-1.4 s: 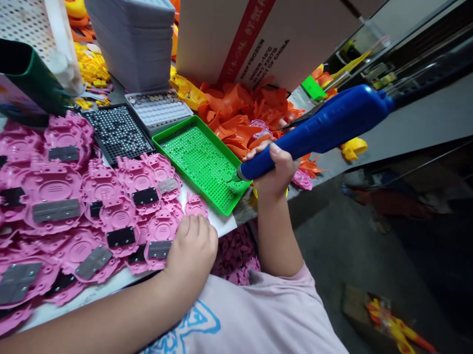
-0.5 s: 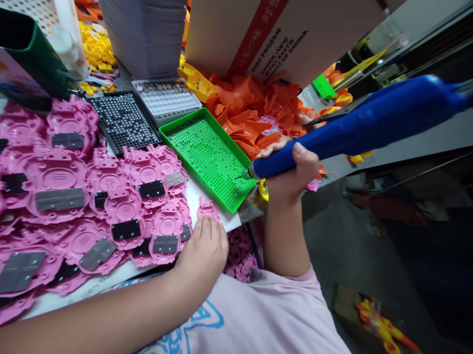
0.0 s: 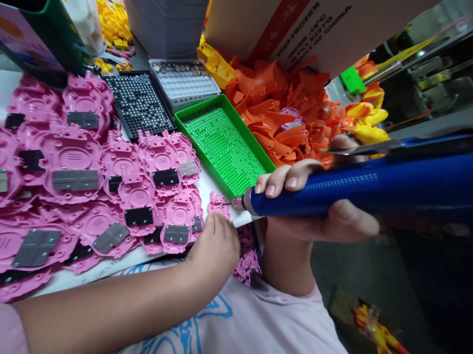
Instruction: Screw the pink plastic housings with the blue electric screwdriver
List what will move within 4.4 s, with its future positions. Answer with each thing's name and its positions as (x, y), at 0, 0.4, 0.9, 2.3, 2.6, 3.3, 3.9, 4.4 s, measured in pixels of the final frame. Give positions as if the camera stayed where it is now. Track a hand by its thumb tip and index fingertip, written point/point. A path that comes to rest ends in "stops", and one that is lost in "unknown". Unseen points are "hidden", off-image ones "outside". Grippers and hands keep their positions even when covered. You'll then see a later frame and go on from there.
blue electric screwdriver: (362, 189) (342, 178) (315, 188) hidden (377, 136) (336, 177) (306, 197) (375, 193)
pink plastic housing: (219, 208) (219, 209) (220, 209) (218, 210) (218, 210) (218, 211) (218, 211) (226, 234)
left hand: (225, 236)/(229, 220) (226, 237)/(228, 220) (228, 240)/(229, 221) (223, 238)/(230, 222) (223, 239)/(229, 222) (225, 240)/(229, 223) (228, 241)/(229, 223) (240, 265)/(243, 254)
right hand: (340, 206)/(329, 172) (303, 192)/(292, 175) (281, 204)/(277, 181) unknown

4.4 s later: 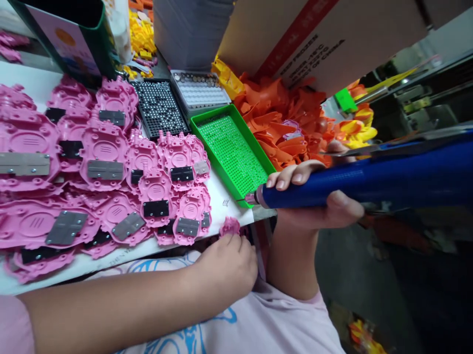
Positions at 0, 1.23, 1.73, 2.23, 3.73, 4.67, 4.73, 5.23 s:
blue electric screwdriver: (366, 184) hidden hidden (380, 137) hidden (335, 185) (332, 186) (323, 201)
pink housing with gray plate: (189, 214) (222, 216) (227, 215) stops
left hand: (244, 259)/(247, 250) (228, 243)/(235, 229) (232, 239)/(236, 227) (229, 239)/(232, 227) (229, 237)/(229, 234) stops

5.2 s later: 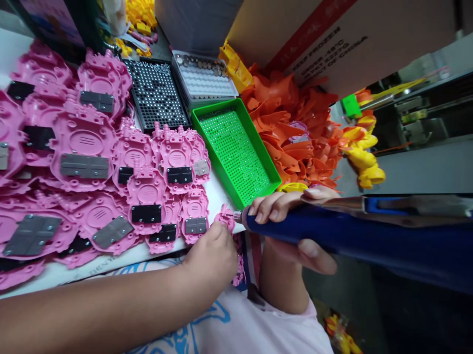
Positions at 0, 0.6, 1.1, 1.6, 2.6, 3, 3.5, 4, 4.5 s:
blue electric screwdriver: (358, 233) (393, 143) (389, 145) (384, 163) (371, 211) (349, 236) (400, 238) (394, 182) (390, 148)
pink housing with gray plate: (225, 221) (223, 220) (223, 219) (224, 220) (224, 221) (224, 221) (229, 232) hidden hidden
pink housing with gray plate: (195, 214) (195, 214) (195, 214) (195, 214) (195, 214) (195, 214) (195, 214) (196, 207) (214, 217)
left hand: (226, 246)/(225, 243) (225, 245)/(225, 239) (224, 245)/(224, 239) (224, 247)/(224, 241) (224, 245)/(227, 241) (226, 248)/(227, 245) (230, 260)/(230, 254) (211, 238)/(218, 224) (228, 254)/(227, 247)
right hand: (305, 245)/(303, 218) (335, 146)/(314, 150) (333, 150)/(311, 152) unknown

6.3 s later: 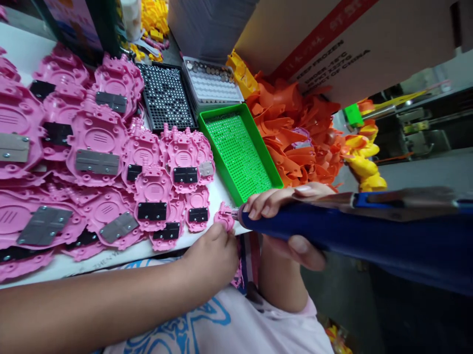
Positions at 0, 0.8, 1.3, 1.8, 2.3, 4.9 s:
blue electric screwdriver: (358, 234) (381, 181) (388, 163) (401, 167) (398, 215) (416, 156)
pink housing with black plate: (197, 206) (197, 206) (197, 206) (197, 206) (197, 206) (208, 209)
left hand: (230, 253)/(231, 248) (229, 253)/(231, 244) (228, 252)/(231, 244) (229, 252)/(231, 244) (229, 251)/(229, 245) (224, 245)/(227, 235)

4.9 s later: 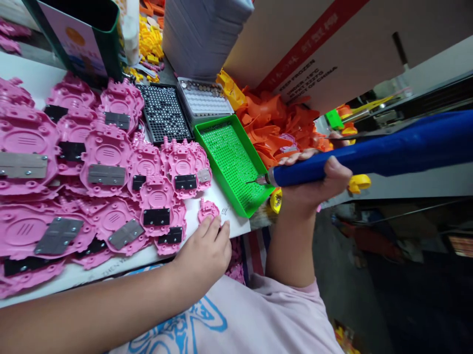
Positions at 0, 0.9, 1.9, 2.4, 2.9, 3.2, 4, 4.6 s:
blue electric screwdriver: (373, 157) (315, 180) (339, 159) (335, 157) (343, 170) (349, 180) (318, 193) (315, 192)
left hand: (225, 247)/(228, 238) (226, 246)/(228, 233) (227, 256)/(228, 248) stops
right hand: (330, 160)/(320, 150) (286, 196)/(271, 181) (319, 161)/(306, 159) (314, 162)/(299, 158) unknown

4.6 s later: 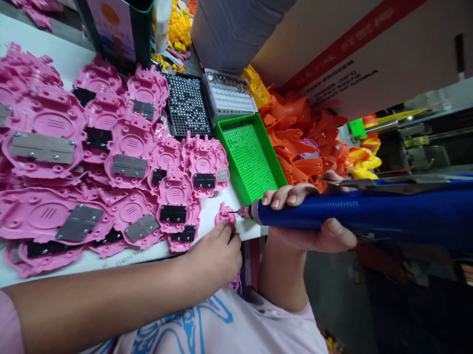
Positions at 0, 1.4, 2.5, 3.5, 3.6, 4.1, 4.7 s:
blue electric screwdriver: (366, 211) (418, 169) hidden (375, 224) (366, 229) (385, 239) (413, 162)
pink housing with black plate: (203, 166) (201, 162) (226, 220) stops
left hand: (235, 257)/(237, 246) (210, 187)/(215, 179) (233, 248)/(234, 241) (233, 249)/(235, 239) (233, 249)/(235, 239) (229, 247)/(231, 241) (226, 246)/(233, 238)
right hand: (331, 222)/(313, 202) (356, 163)/(334, 160) unknown

